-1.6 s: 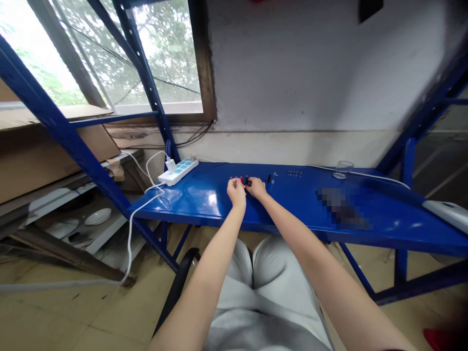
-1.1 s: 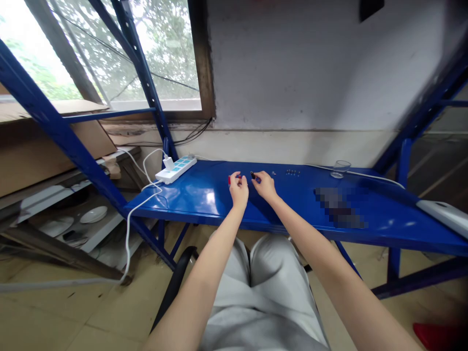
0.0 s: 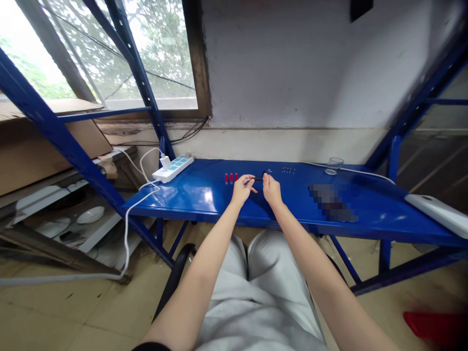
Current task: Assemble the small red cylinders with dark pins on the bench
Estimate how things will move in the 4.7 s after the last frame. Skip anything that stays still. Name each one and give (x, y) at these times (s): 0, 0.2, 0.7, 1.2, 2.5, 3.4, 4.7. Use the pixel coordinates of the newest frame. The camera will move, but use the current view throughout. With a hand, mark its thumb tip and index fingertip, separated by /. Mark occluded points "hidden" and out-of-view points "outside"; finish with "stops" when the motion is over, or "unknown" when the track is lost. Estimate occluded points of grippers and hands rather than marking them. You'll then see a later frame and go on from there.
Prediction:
left hand: (255, 179)/(254, 177) (254, 178)/(254, 178) (250, 178)/(252, 182) (248, 176)/(250, 188) (251, 177)/(253, 176) (249, 175)/(251, 178) (246, 175)/(248, 177)

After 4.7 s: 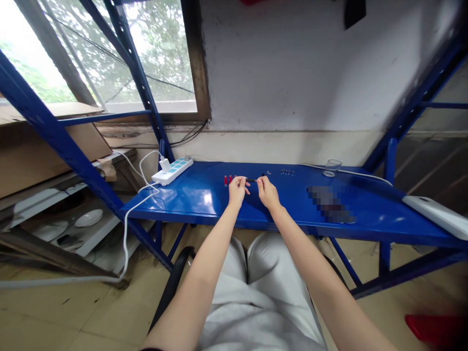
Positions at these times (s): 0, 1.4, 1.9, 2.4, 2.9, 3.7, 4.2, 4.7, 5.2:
small black cylinder: (249, 180) (252, 184) (264, 180) (263, 176) stops
left hand: (245, 177)/(247, 179) (250, 179)/(252, 182) (250, 180)/(251, 182) (251, 182)/(253, 185) (251, 183)/(253, 185) (227, 179)/(229, 179) (231, 178)/(233, 175) (239, 175)/(238, 171) (238, 179)/(237, 180)
right hand: (258, 181)/(256, 183) (250, 188)/(252, 190) (265, 186)/(266, 189) (263, 182)/(265, 183) (263, 182)/(265, 183) (265, 184)/(267, 184) (260, 178)/(258, 180) (255, 184)/(252, 183) (255, 185)/(251, 185)

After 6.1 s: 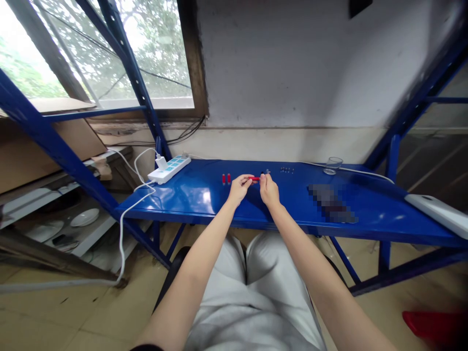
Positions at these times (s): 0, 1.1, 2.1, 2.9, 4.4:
small red cylinder: (254, 178) (243, 176) (250, 182) (265, 180) (261, 180)
left hand: (254, 178)/(254, 176) (239, 173)/(241, 178) (249, 179)/(251, 178) (248, 183)/(251, 184) (248, 184)/(252, 185)
right hand: (262, 175)/(259, 181) (262, 176)/(259, 182) (248, 186)/(248, 187) (265, 183)/(266, 186) (268, 185)/(268, 185)

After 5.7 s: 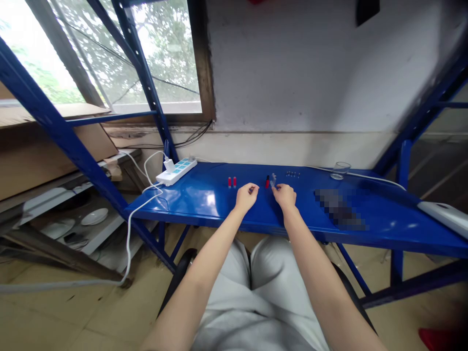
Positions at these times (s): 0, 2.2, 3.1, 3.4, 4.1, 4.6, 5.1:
small red cylinder: (235, 181) (252, 185) (251, 184) (248, 183) (253, 187) (260, 188) (269, 186)
left hand: (257, 188)/(260, 189) (247, 180)/(249, 190) (247, 180)/(248, 189) (244, 178)/(245, 185) (250, 183)/(253, 187) (249, 186)/(251, 186) (249, 188)/(251, 186)
right hand: (274, 187)/(275, 187) (261, 184)/(260, 189) (256, 188)/(254, 183) (258, 187)/(255, 186) (254, 190)/(253, 190) (258, 191)/(258, 192) (269, 190)/(270, 192)

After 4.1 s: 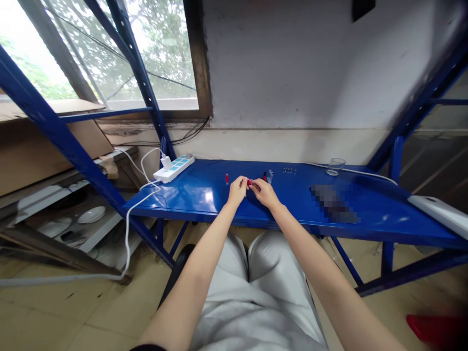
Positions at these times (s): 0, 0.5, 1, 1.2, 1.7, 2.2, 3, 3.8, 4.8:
small red cylinder: (249, 182) (256, 184) (265, 181) stops
small red cylinder: (227, 178) (227, 178) (227, 178) (227, 178) (227, 178) (227, 178) (227, 178) hidden (249, 181)
left hand: (247, 178)/(249, 182) (246, 182)/(248, 181) (245, 183)/(248, 182) (246, 183)/(248, 183) (247, 184)/(249, 183) (247, 184)/(249, 183) (241, 179)/(243, 178) (227, 174)/(224, 174) (249, 179)/(249, 178)
right hand: (251, 185)/(249, 186) (255, 187)/(255, 187) (265, 185)/(266, 187) (265, 184)/(265, 186) (264, 184)/(266, 187) (267, 185)/(270, 188) (268, 185)/(270, 186) (279, 178)/(278, 177) (254, 181)/(252, 186)

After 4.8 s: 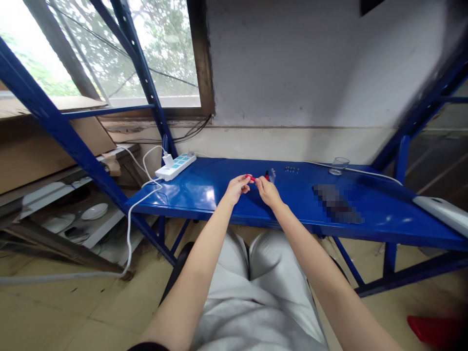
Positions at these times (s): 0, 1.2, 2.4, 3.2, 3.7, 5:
small red cylinder: (252, 179) (263, 178) hidden (263, 178) stops
left hand: (251, 177)/(252, 177) (265, 180)/(263, 179) (265, 185)/(268, 179) (261, 178)/(262, 176) (261, 178)/(261, 176) (264, 182)/(263, 182)
right hand: (257, 180)/(255, 185) (272, 186)/(272, 186) (270, 187)/(272, 188) (269, 187)/(269, 188) (267, 188)/(268, 189) (265, 184)/(265, 187)

